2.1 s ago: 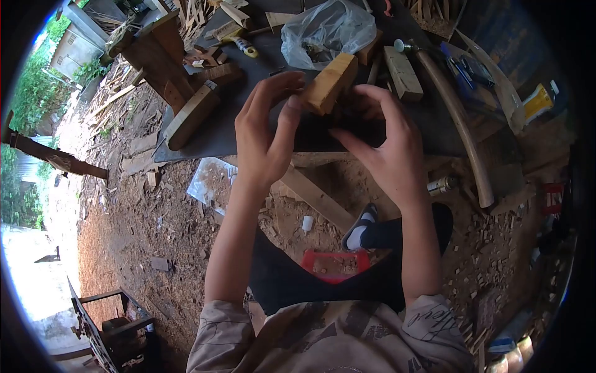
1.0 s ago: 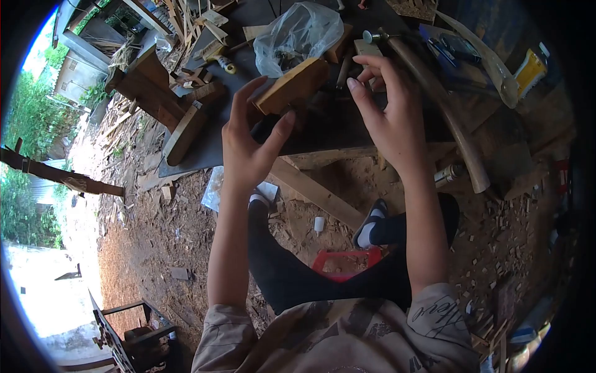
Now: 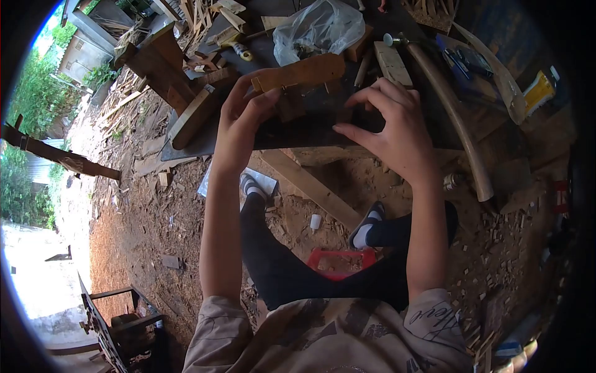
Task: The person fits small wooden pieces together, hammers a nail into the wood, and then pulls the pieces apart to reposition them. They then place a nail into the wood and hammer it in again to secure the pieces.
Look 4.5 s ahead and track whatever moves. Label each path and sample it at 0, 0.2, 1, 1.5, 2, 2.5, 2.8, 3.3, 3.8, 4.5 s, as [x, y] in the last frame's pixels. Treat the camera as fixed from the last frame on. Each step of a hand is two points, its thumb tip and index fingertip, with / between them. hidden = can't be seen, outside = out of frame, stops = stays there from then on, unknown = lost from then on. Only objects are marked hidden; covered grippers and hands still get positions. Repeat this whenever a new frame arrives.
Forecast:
orange-brown wooden assembly: [299, 76] [302, 80] [309, 90] [315, 96] stops
small dark wooden block: [344, 117] [345, 113] [351, 97] [345, 91] [356, 84] [265, 156] [229, 150] [221, 164] [309, 169] [379, 132]
small metal nail: hidden hidden hidden hidden hidden hidden hidden hidden [355, 45] [396, 115]
left hand: [268, 91]/[270, 75] [278, 95]/[277, 72] [284, 96]/[284, 82] [287, 98]/[294, 89] [267, 93]/[262, 77] [249, 148]/[265, 130] [228, 163]/[221, 141] [226, 178]/[212, 158] [312, 183]/[302, 162] [386, 138]/[384, 116]
right hand: [340, 130]/[357, 105] [347, 119]/[357, 98] [351, 113]/[350, 87] [346, 106]/[343, 80] [356, 102]/[359, 77] [274, 170]/[262, 129] [304, 46]/[306, 39] [299, 46]/[308, 40] [358, 46]/[359, 43] [408, 118]/[408, 111]

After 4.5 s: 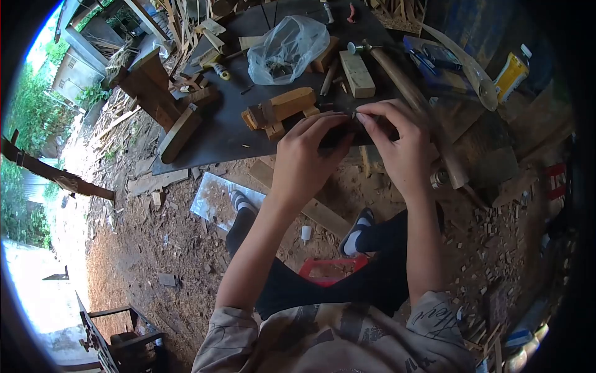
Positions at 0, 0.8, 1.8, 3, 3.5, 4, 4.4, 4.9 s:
claw hammer with wooden handle: [418, 101] [418, 101] [452, 100] [431, 127] [445, 124] [427, 138] [443, 118] [440, 119]
small metal nail: [354, 115] [354, 115] [356, 119] [353, 120] [352, 120] [342, 117] stops
left hand: [348, 138]/[344, 117] [351, 128]/[350, 115] [356, 125]/[352, 121] [353, 127]/[348, 124] [354, 126]/[349, 124] [350, 135]/[344, 113] [348, 133]/[332, 119] [349, 134]/[332, 120]
right hand: [365, 116]/[365, 109] [364, 121]/[363, 114] [422, 144]/[444, 139] [451, 171]/[468, 152] [464, 172]/[478, 153] [442, 165]/[448, 145] [459, 158]/[468, 127] [462, 156]/[472, 125]

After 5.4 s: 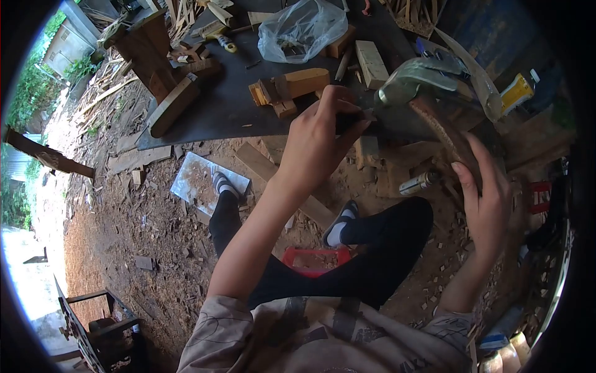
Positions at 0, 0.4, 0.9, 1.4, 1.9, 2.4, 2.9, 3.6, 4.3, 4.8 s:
claw hammer with wooden handle: [447, 135] [438, 134] [432, 136] [434, 139] [452, 121] [441, 115] [439, 122] stops
small metal nail: [366, 107] [366, 107] [366, 107] [366, 107] [366, 107] [366, 107] [366, 107] [363, 98] [378, 107] [374, 103]
right hand: [457, 165]/[469, 133] [448, 164]/[455, 138] [444, 166]/[450, 137] [445, 165]/[454, 133] [458, 149]/[465, 130] [442, 127]/[455, 112] [399, 119]/[401, 95] [377, 102]/[377, 93] [381, 104]/[380, 103] [382, 102]/[381, 101]

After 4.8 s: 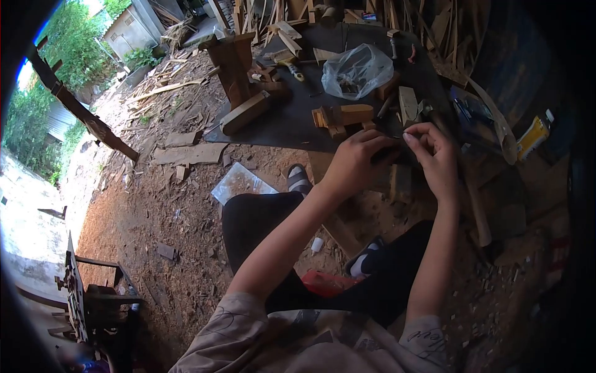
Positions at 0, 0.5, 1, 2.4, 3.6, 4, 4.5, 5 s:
brown rectangular wooden block: hidden hidden hidden hidden [355, 66] [359, 91] [368, 102] [376, 102]
left hand: [394, 158]/[392, 143] [369, 119]/[369, 102] [283, 40]/[280, 40] [260, 68]/[251, 61] [351, 74]/[355, 57] [361, 95]/[370, 82] [371, 110]/[375, 96] [377, 116]/[388, 93]

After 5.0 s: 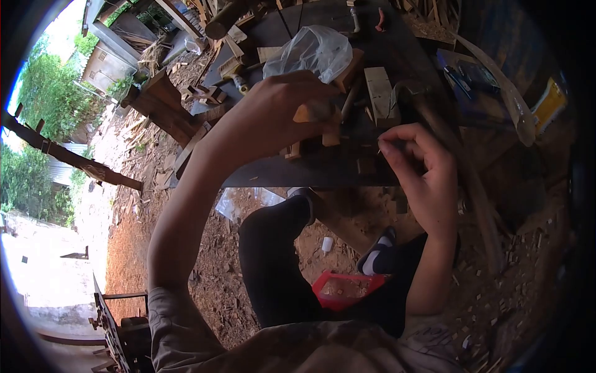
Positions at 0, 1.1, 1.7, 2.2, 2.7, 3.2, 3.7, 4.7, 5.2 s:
small metal nail: [379, 147] [264, 161] [267, 162] [268, 163] [269, 161] [270, 161] [270, 164] [260, 184] [267, 184]
brown rectangular wooden block: [322, 110] [258, 133] [256, 135] [264, 131] [259, 123] [261, 113] [263, 112] [250, 128] [255, 129]
left hand: [327, 129]/[338, 92] [251, 157]/[245, 125] [250, 149]/[243, 112] [260, 155]/[238, 115] [230, 121]/[255, 95] [231, 105]/[248, 90] [239, 97]/[263, 92] [219, 142]/[260, 101] [270, 151]/[245, 109]
right hand: [385, 144]/[386, 142] [279, 164]/[280, 158] [281, 163]/[276, 154] [283, 162]/[276, 152] [283, 164]/[277, 151] [282, 163]/[279, 152] [281, 167]/[278, 158] [265, 185]/[264, 176] [274, 185]/[270, 176]

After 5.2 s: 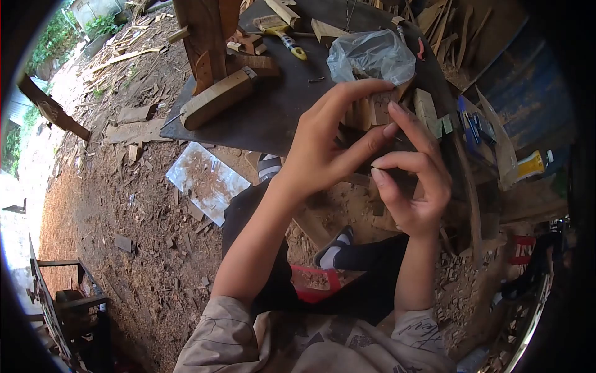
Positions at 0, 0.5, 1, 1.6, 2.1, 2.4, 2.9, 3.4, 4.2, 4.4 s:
orange-brown wooden assembly: [361, 116] [361, 116] [361, 116] [357, 109] [354, 113] [355, 114] [355, 115] [353, 108] [358, 105] [360, 103]
claw hammer with wooden handle: [468, 179] [468, 179] [468, 179] [468, 179] [468, 179] [468, 179] [468, 179] [468, 179] [477, 169] [511, 148]
small metal nail: [372, 166] [400, 114] [391, 106] [393, 104] [393, 101] [392, 101] [391, 101] [393, 88] [394, 85] hidden
brown rectangular wooden block: [383, 107] [384, 104] [383, 104] [384, 98] [383, 90] [382, 88] [382, 88] [385, 79] [386, 74] [380, 63]
left hand: [387, 135]/[381, 82] [388, 133]/[381, 83] [389, 131]/[382, 81] [390, 129]/[380, 74] [386, 123]/[385, 90] [389, 123]/[387, 97] [385, 119]/[386, 98] [385, 106]/[383, 90] [391, 96]/[385, 86] [390, 82]/[385, 75]
right hand: [378, 169]/[383, 160] [408, 121]/[414, 105] [396, 118]/[401, 102] [401, 116]/[405, 101] [402, 115]/[404, 98] [401, 116]/[405, 98] [398, 117]/[405, 100] [404, 100]/[410, 81] [470, 151]/[479, 152] [505, 134]/[499, 127]

